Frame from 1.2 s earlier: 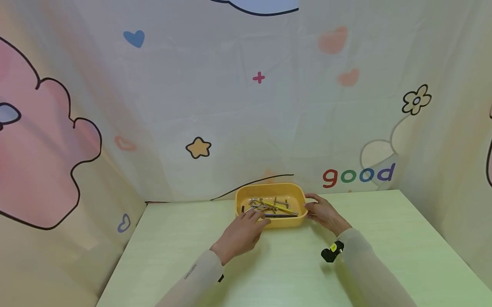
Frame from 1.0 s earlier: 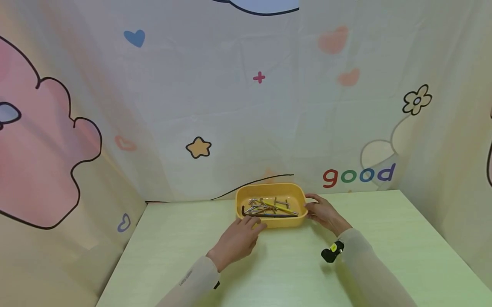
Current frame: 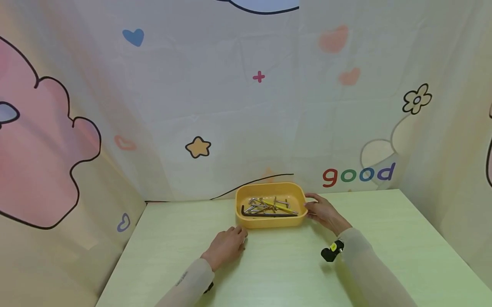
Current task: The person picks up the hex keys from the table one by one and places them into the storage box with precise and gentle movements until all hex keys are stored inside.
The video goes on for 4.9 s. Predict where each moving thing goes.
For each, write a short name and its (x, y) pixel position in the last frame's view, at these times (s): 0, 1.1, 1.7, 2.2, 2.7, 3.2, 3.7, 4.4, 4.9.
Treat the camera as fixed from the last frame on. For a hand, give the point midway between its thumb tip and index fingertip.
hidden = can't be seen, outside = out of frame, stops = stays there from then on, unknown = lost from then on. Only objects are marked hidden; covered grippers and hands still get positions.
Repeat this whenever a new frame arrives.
left hand: (247, 236) (246, 239) (249, 238) (249, 235) (251, 230) (253, 220) (261, 211) (262, 201) (264, 198)

